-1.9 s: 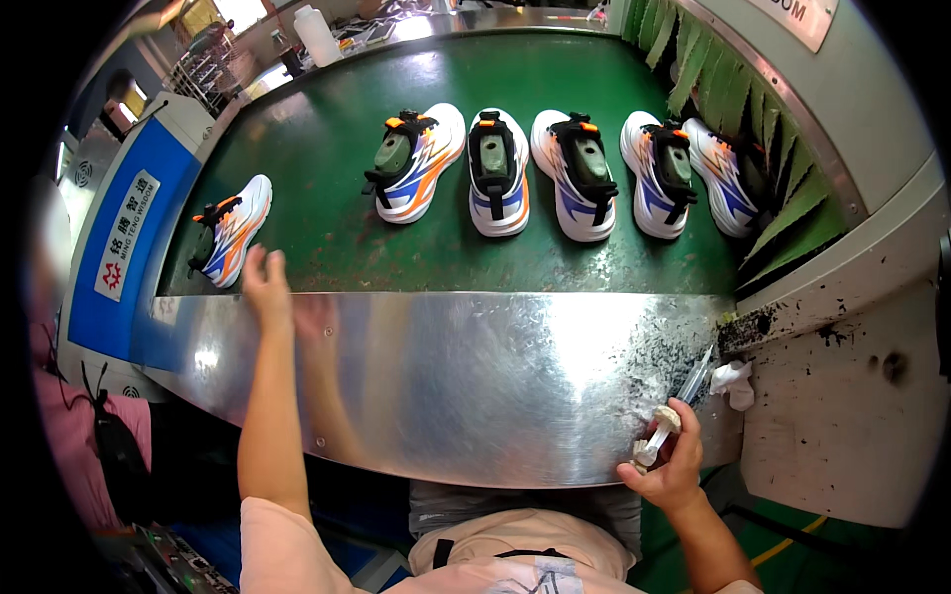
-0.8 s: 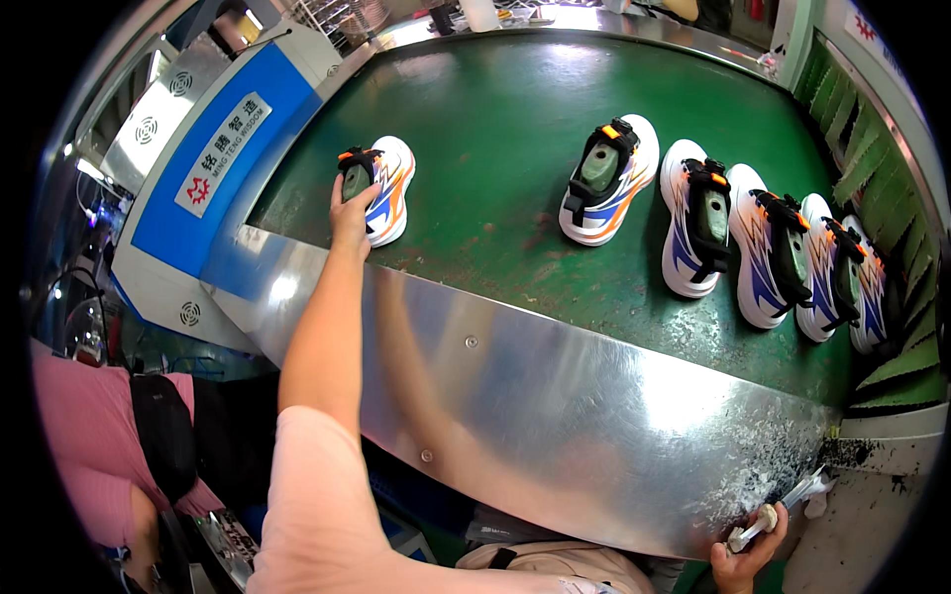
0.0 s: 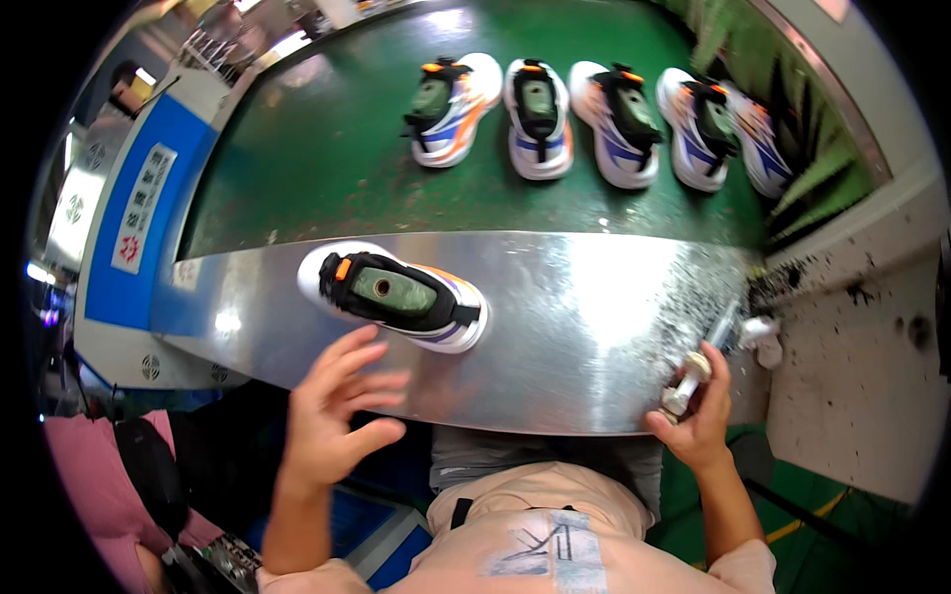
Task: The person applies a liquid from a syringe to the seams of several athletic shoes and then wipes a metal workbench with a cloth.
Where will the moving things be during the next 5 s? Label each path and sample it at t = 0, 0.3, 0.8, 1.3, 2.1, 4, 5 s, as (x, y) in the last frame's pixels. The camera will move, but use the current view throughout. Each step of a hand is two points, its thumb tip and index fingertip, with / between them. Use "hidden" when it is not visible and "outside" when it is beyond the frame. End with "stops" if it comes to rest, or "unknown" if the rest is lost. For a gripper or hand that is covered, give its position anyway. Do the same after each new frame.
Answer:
clear syringe with padded grips: (698, 364) (661, 416) (686, 370) (643, 334) (695, 353) (325, 336) (557, 465)
white, orange and blue sneaker: (394, 297) (436, 301) (479, 380) (486, 377) (458, 404) (464, 394) (454, 410)
left hand: (388, 405)/(345, 315) (407, 350)/(422, 270) (460, 430)/(463, 395) (455, 416)/(472, 379) (443, 453)/(448, 448) (497, 494)/(500, 476) (480, 482)/(491, 477)
right hand: (643, 415)/(701, 344) (619, 472)/(666, 388) (632, 427)/(686, 349) (588, 400)/(641, 306) (651, 376)/(696, 330) (255, 250)/(348, 326) (677, 529)/(551, 444)

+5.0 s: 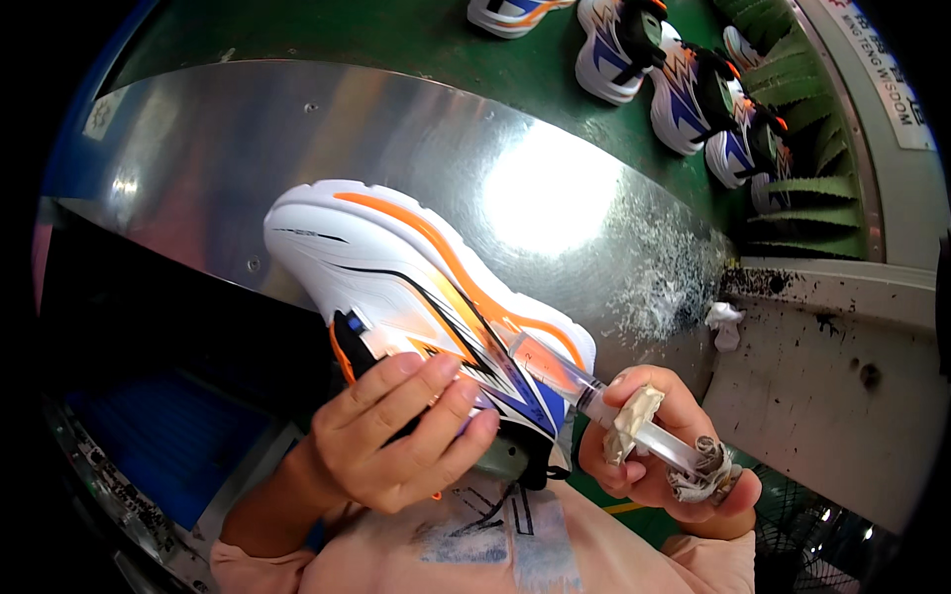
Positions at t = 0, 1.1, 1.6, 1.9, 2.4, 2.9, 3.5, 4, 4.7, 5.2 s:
clear syringe with padded grips: (624, 419) (674, 403) (689, 392) (698, 403) (654, 459) (594, 259) (531, 360) (676, 430) (696, 440) (667, 418)
white, orange and blue sneaker: (431, 319) (514, 322) (567, 313) (595, 341) (589, 354) (463, 325) (413, 343) (438, 354) (484, 329) (518, 284)
left hand: (453, 425)/(476, 421) (489, 389)/(490, 328) (523, 360)/(584, 247) (592, 344)/(606, 267) (635, 311)/(594, 274) (444, 344)/(474, 338) (418, 425)/(415, 423) (392, 413)/(392, 416) (429, 383)/(418, 328) (441, 306)/(489, 201)
right hand: (798, 485)/(582, 387) (757, 419)/(623, 381) (745, 428)/(639, 360) (754, 452)/(649, 365) (697, 538)/(627, 418) (708, 247)/(600, 246) (808, 357)/(507, 335) (837, 478)/(638, 401) (782, 489)/(659, 411) (713, 523)/(644, 393)

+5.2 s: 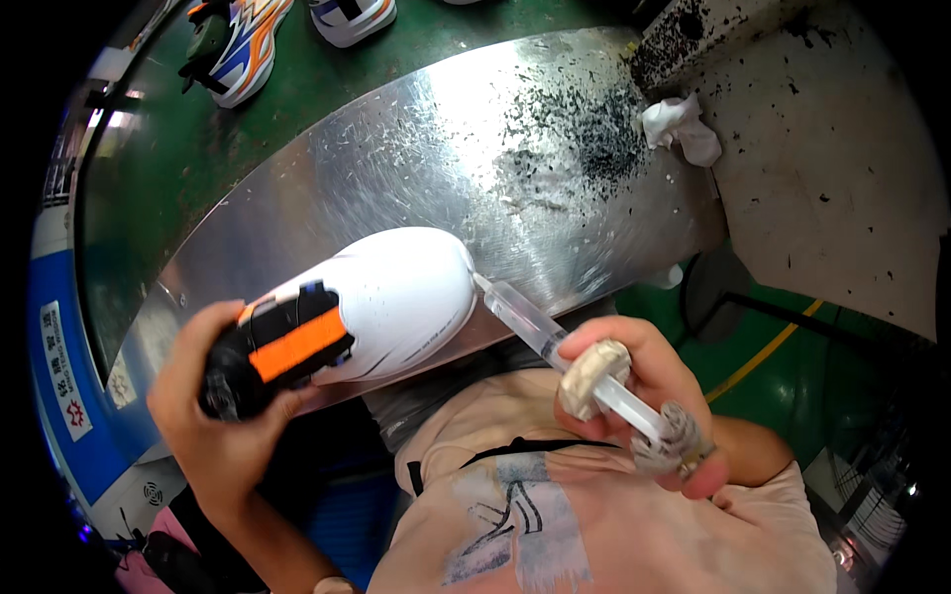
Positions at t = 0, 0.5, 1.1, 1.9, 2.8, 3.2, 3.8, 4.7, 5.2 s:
clear syringe with padded grips: (590, 374) (564, 402) (612, 188) (408, 240) (428, 229) (570, 200) (576, 183) (564, 190) (580, 188)
white, orange and blue sneaker: (345, 315) (318, 299) (265, 295) (300, 300) (293, 278) (155, 143) (208, 78) stops
left hand: (291, 392)/(232, 309) (245, 336)/(224, 249) (205, 321)/(174, 279) (235, 314)/(206, 282) (212, 303)/(203, 271) (125, 125)/(119, 120) (206, 206)/(191, 198) (191, 212)/(188, 208) (91, 354)/(107, 360)
right hand: (731, 526)/(557, 338) (645, 563)/(535, 374) (600, 298)/(596, 131) (384, 338)/(392, 200) (409, 311)/(407, 182) (529, 265)/(561, 164) (529, 294)/(565, 173) (514, 295)/(562, 166) (524, 295)/(584, 164)

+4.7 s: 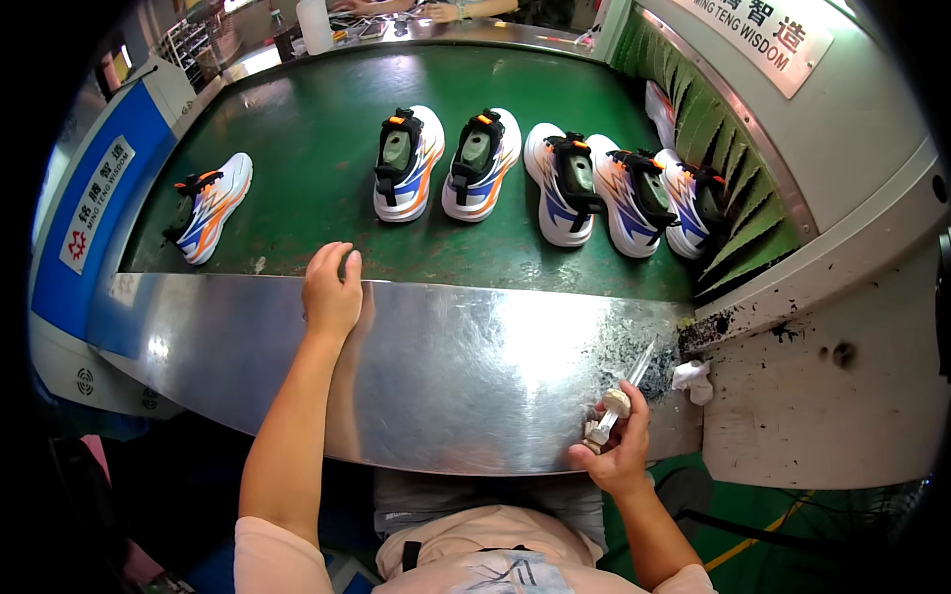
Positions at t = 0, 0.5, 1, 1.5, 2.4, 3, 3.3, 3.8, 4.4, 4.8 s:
clear syringe with padded grips: (618, 401) (628, 403) (632, 405) (622, 403) (622, 433) (619, 435) (622, 430) (626, 423) (618, 429) (626, 420)
white, orange and blue sneaker: (210, 208) (210, 208) (224, 211) (267, 289) (468, 434) (468, 423) (467, 422) (443, 424) (427, 422) (423, 425)
left hand: (349, 256)/(343, 248) (151, 242)/(153, 260) (231, 212)/(208, 207) (274, 332)/(248, 302) (412, 469)/(437, 441) (412, 457)/(447, 418) (423, 464)/(445, 427) (445, 474)/(450, 424) (443, 474)/(453, 421) (437, 479)/(448, 433)
right hand: (565, 452)/(620, 386) (576, 452)/(633, 389) (577, 452)/(637, 396) (569, 446)/(628, 388) (576, 490)/(618, 417) (580, 488)/(616, 414) (581, 483)/(619, 408) (583, 473)/(627, 400) (581, 479)/(621, 408) (589, 468)/(629, 398)

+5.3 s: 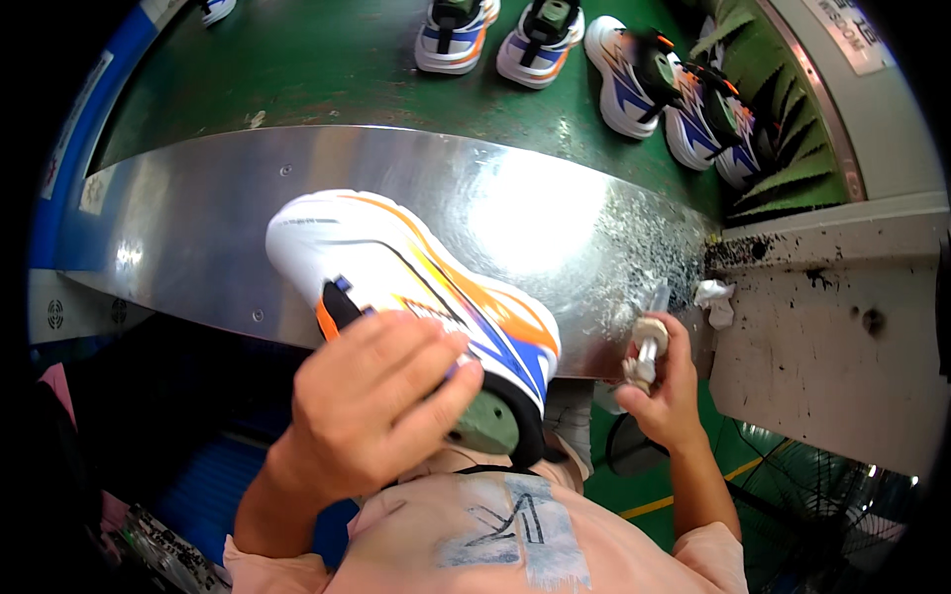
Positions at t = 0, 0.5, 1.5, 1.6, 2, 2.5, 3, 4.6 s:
clear syringe with padded grips: (649, 339) (445, 180) (330, 221) (390, 241) (527, 370) (597, 432) (636, 420) (668, 403)
white, orange and blue sneaker: (421, 312) (402, 326) (406, 322) (403, 324) (395, 328) (411, 335) (433, 337) (561, 344)
left hand: (454, 406)/(461, 368) (448, 442)/(470, 427) (452, 448)/(465, 434) (449, 449)/(466, 434) (440, 449)/(456, 435) (433, 433)/(448, 426) (439, 417)/(450, 401) (575, 285)/(541, 250)
right hand: (617, 387)/(652, 310) (736, 18)/(389, 138) outside/(344, 208) (633, 63)/(384, 219) (756, 434)/(510, 344) (756, 492)/(569, 406) (760, 447)/(612, 400) (722, 467)/(624, 371)

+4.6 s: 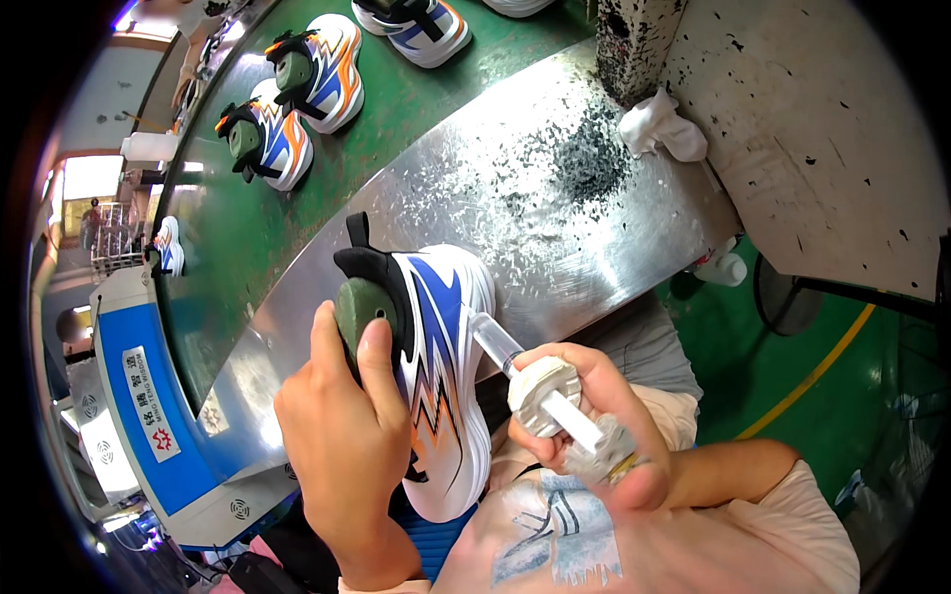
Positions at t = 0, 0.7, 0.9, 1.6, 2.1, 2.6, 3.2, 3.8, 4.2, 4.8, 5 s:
clear syringe with padded grips: (544, 394) (536, 274) (345, 324) (408, 454) (591, 411) (581, 406) (553, 399) (523, 246) (434, 256) (416, 265) (407, 261)
white, orange and blue sneaker: (423, 371) (399, 394) (364, 416) (400, 424) (402, 412) (385, 370) (369, 327) (330, 309) (341, 303) (341, 307) (336, 310)
left hand: (372, 328)/(343, 317) (448, 426)/(425, 352) (360, 435)/(346, 428) (409, 470)/(391, 478) (395, 464)/(347, 460) (375, 421)/(313, 392) (335, 365)/(305, 296) (293, 321)/(258, 295) (301, 319)/(275, 299) (297, 313)/(277, 295) (291, 316)/(273, 298)
right hand: (656, 489)/(512, 355) (643, 194)/(511, 261) (346, 207)/(330, 326) (310, 590)/(452, 409) (836, 429)/(567, 384) (714, 523)/(559, 366) (605, 512)/(530, 365) (495, 345)/(517, 200) (416, 337)/(422, 228) (408, 340)/(399, 237) (402, 336)/(389, 236)

